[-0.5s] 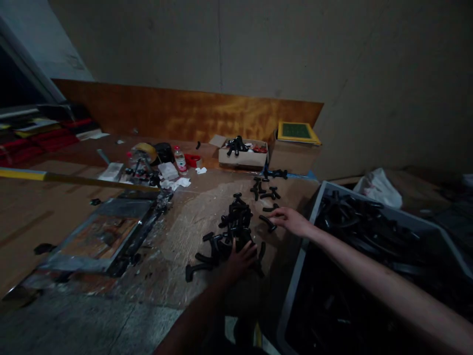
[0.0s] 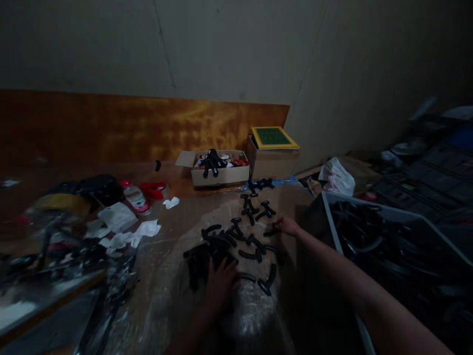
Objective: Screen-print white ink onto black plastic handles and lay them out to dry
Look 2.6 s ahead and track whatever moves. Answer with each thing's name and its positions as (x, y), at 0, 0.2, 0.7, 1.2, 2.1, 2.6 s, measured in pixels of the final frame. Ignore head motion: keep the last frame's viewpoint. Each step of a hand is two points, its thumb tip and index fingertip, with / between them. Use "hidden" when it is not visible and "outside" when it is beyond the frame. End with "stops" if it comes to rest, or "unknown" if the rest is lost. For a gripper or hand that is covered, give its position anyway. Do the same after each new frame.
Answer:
pile of black plastic handles: (216, 256) (217, 246) (236, 217) (236, 217) (236, 217) (225, 237)
small bunch of black plastic handles: (259, 184) (259, 184) (260, 186) (259, 184) (254, 204) (228, 232)
left hand: (239, 281)/(240, 273) (240, 245)/(242, 242) (258, 189)/(254, 184) (256, 194)/(258, 190) (256, 190)/(256, 190) (235, 216)/(229, 220)
right hand: (274, 227)/(275, 228) (272, 212)/(272, 212) (263, 183)/(269, 181) (259, 185)/(261, 177) (256, 196)/(255, 195) (221, 230)/(223, 219)

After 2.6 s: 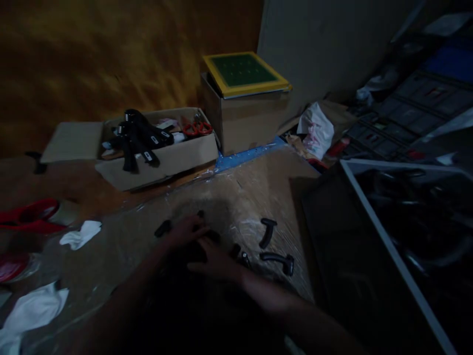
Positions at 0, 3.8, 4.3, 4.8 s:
grey plastic crate: (399, 251) outside outside hidden

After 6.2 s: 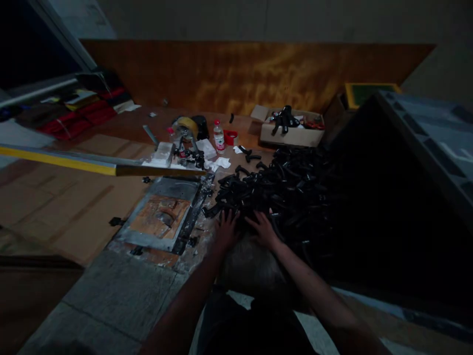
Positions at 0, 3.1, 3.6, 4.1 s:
yellow-edged printing screen with white ink: (103, 165) (103, 165) (103, 165) (105, 155)
black plastic handle: hidden (124, 283) (160, 206) hidden
right hand: (253, 237)/(246, 219) (122, 290)/(123, 287) (165, 209)/(159, 205) (149, 214)/(150, 202)

